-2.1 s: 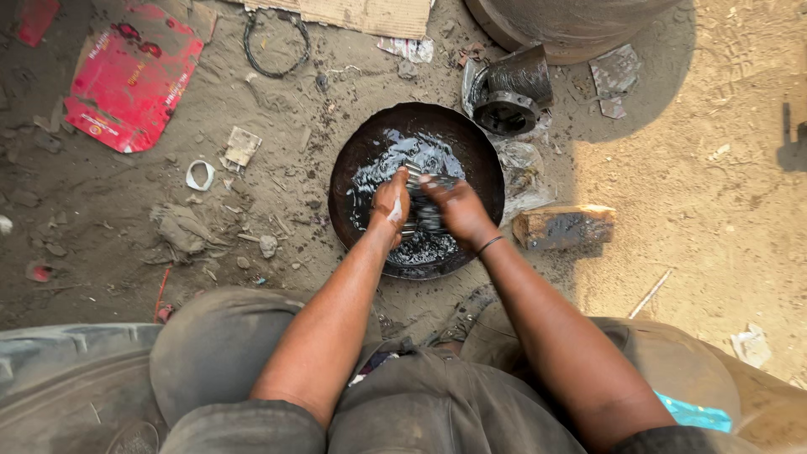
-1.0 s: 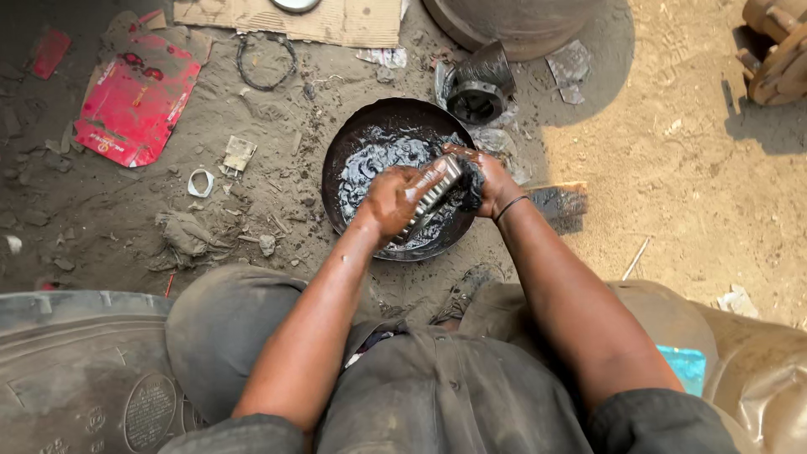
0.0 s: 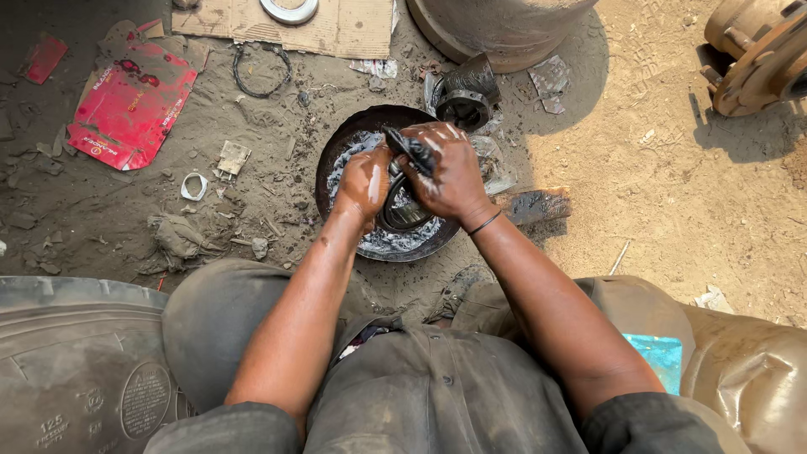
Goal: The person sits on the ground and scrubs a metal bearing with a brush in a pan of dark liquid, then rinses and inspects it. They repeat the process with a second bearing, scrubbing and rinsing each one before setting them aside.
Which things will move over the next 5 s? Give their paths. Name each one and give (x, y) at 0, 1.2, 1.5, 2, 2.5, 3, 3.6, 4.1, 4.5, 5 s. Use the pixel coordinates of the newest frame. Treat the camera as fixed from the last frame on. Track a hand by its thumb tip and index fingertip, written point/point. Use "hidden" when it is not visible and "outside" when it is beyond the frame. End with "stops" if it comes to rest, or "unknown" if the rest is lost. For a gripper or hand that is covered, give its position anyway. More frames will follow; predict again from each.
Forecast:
tapered roller bearing: (403, 195) (418, 199) (425, 196) (433, 186) (434, 184) (414, 180) (395, 167) (400, 148) (394, 151) (388, 169)
black scrubbing rag: (414, 150) (417, 144) (454, 152) (467, 188) (466, 176) (430, 129) (431, 172) (433, 187) (424, 182) (436, 169)
left hand: (391, 134)/(389, 173) (394, 142)/(399, 162) (406, 154)/(413, 179) (399, 145)/(416, 165) (420, 153)/(429, 172) (425, 178)/(416, 163) (388, 134)/(397, 161) (406, 146)/(407, 146) (384, 130)/(396, 137) (371, 135)/(384, 153)
right hand: (405, 155)/(409, 142) (411, 158)/(419, 142) (447, 148)/(444, 167) (481, 138)/(451, 151) (468, 121)/(455, 126) (420, 138)/(428, 133) (430, 180)/(438, 170) (441, 204)/(436, 191) (435, 201)/(423, 175) (429, 163)/(425, 158)

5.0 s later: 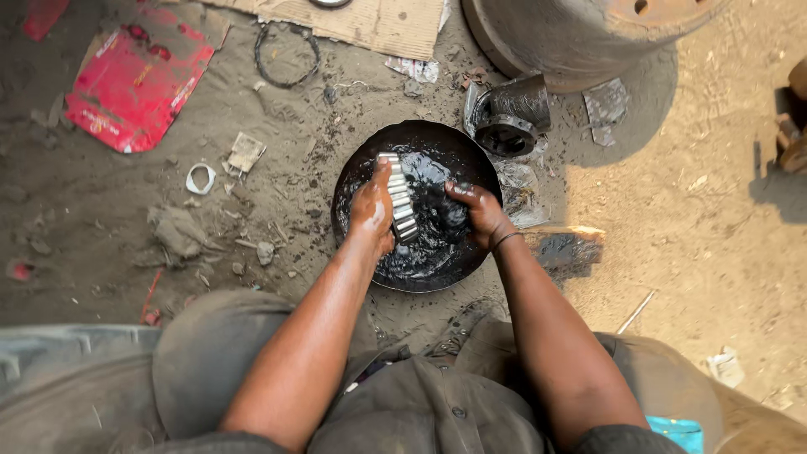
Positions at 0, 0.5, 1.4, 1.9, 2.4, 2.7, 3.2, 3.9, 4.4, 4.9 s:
tapered roller bearing: (398, 198) (433, 214) (453, 244) (459, 246) (422, 198) (419, 218) (423, 233) (423, 242) (424, 247) (423, 240)
black scrubbing rag: (451, 208) (443, 182) (481, 186) (517, 244) (466, 211) (482, 205) (480, 220) (451, 236) (459, 252) (462, 249)
left hand: (384, 161)/(397, 176) (412, 174)/(423, 186) (452, 199)/(435, 242) (453, 228)/(452, 209) (434, 186)/(456, 183) (434, 190)/(470, 199) (455, 212)/(476, 210) (461, 236)/(477, 228) (467, 242)/(479, 238) (460, 237)/(479, 228)
right hand: (445, 201)/(441, 192) (420, 194)/(429, 176) (470, 188)/(478, 173) (524, 192)/(496, 201) (455, 206)/(461, 200) (469, 195)/(475, 183) (477, 201)/(476, 190) (433, 208)/(423, 220) (450, 230)/(445, 224) (455, 232)/(452, 225)

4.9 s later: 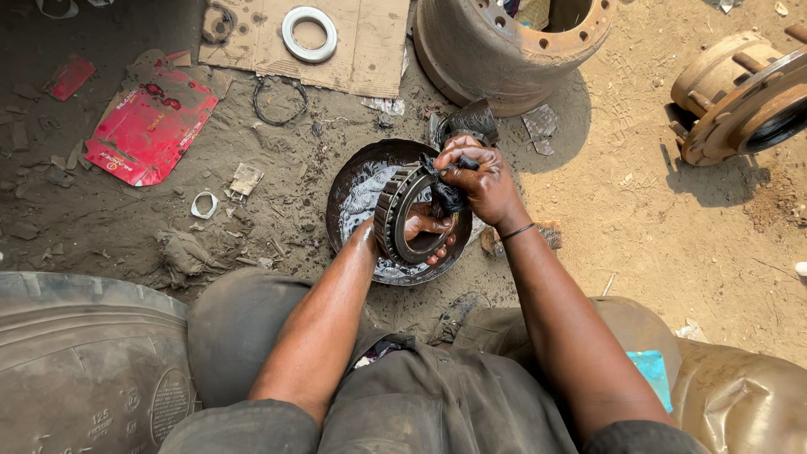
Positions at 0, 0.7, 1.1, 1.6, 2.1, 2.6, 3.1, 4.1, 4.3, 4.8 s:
tapered roller bearing: (412, 216) (409, 213) (403, 211) (409, 226) (402, 225) (393, 218) (382, 200) (401, 204) (383, 193) (380, 209)
black scrubbing rag: (446, 189) (451, 204) (456, 204) (455, 207) (444, 210) (430, 224) (405, 261) (430, 235) hidden hidden
left hand: (443, 207)/(456, 202) (447, 224)/(456, 199) (436, 227)/(448, 194) (440, 218)/(447, 189) (437, 209)/(443, 181) (424, 197)/(420, 167) (374, 144)/(385, 144) (393, 210)/(379, 186) (403, 201)/(371, 200) (373, 187)/(382, 200)
right hand: (440, 176)/(437, 170) (454, 188)/(448, 179) (449, 194)/(447, 188) (451, 195)/(448, 190) (440, 192)/(435, 190) (427, 205)/(421, 195) (401, 234)/(389, 229) (442, 208)/(439, 209) (427, 222)/(425, 226) (413, 201)/(399, 204)

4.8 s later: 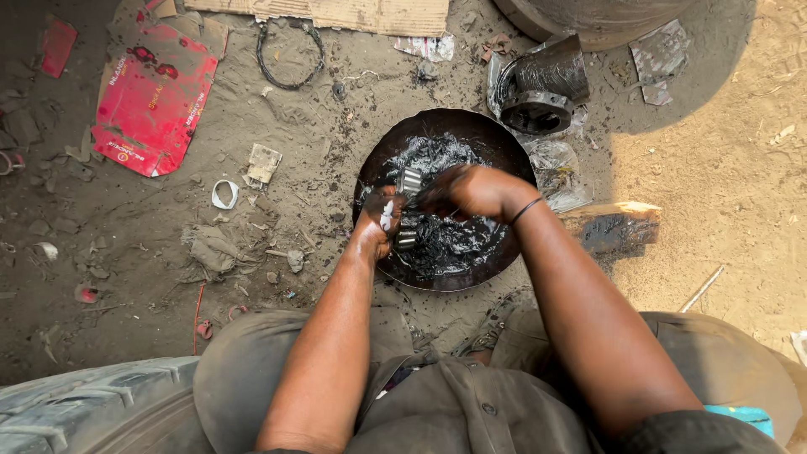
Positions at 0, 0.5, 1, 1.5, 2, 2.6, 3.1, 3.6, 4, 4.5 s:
tapered roller bearing: (407, 208) (403, 213) (442, 226) (434, 256) (439, 297) (463, 312) (446, 251) (449, 218) (472, 210) (507, 246)
left hand: (397, 185)/(410, 194) (396, 179)/(407, 192) (432, 180)/(448, 180) (428, 215)/(439, 246) (445, 259)/(442, 271) (428, 376)/(433, 300) (434, 212)/(423, 189) (430, 214)/(428, 205) (449, 205)/(421, 171) (478, 329)/(468, 281)
right hand: (447, 198)/(431, 200) (437, 206)/(424, 210) (446, 167)/(446, 150) (455, 195)/(469, 173) (448, 206)/(481, 186) (495, 315)/(529, 244) (472, 221)/(494, 196) (473, 215)/(483, 214) (497, 207)/(500, 201) (532, 249)/(542, 222)

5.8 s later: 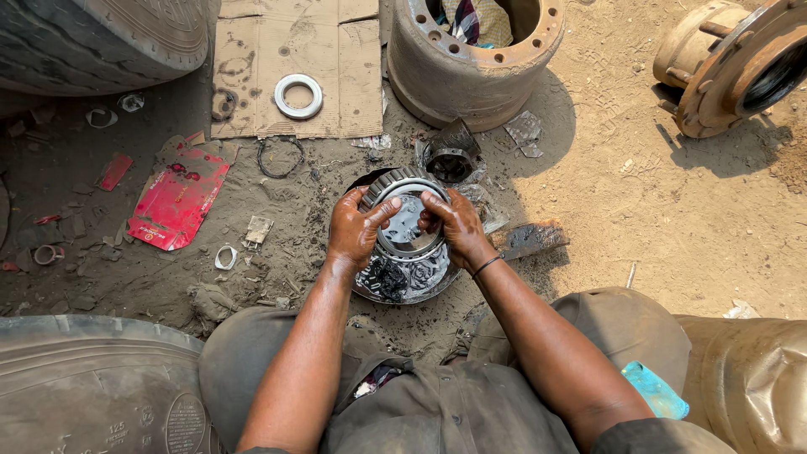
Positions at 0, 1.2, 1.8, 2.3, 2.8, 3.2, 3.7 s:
tapered roller bearing: (406, 213) (463, 130) (495, 103) (509, 73) (478, 76) (479, 88) (461, 87)
left hand: (398, 203)/(388, 196) (441, 163)/(429, 148) (455, 113)/(446, 80) (487, 60)/outside (466, 145)/(448, 116) (445, 87)/(424, 9) (448, 152)/(421, 122)
right hand: (425, 194)/(428, 199) (530, 132)/(480, 148) (582, 113)/(544, 101) (621, 94)/(559, 77) (598, 88)/(521, 114) (595, 91)/(527, 83) (577, 91)/(507, 123)

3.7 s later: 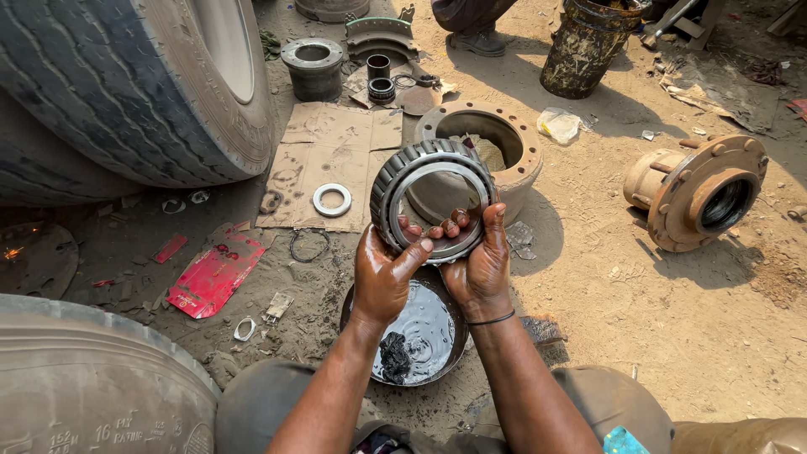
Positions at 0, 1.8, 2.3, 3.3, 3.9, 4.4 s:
tapered roller bearing: (434, 203) (373, 292) (372, 307) (380, 281) (382, 290) (379, 310)
left hand: (425, 243)/(408, 224) (367, 273)/(367, 283) (352, 270)/(372, 287) (381, 270)/(386, 268) (400, 282)/(401, 290) (393, 297)/(387, 305)
right hand: (507, 208)/(466, 226) (424, 305)/(430, 313) (403, 292)/(404, 290) (388, 305)/(393, 300) (390, 320)/(393, 314) (409, 340)/(416, 327)

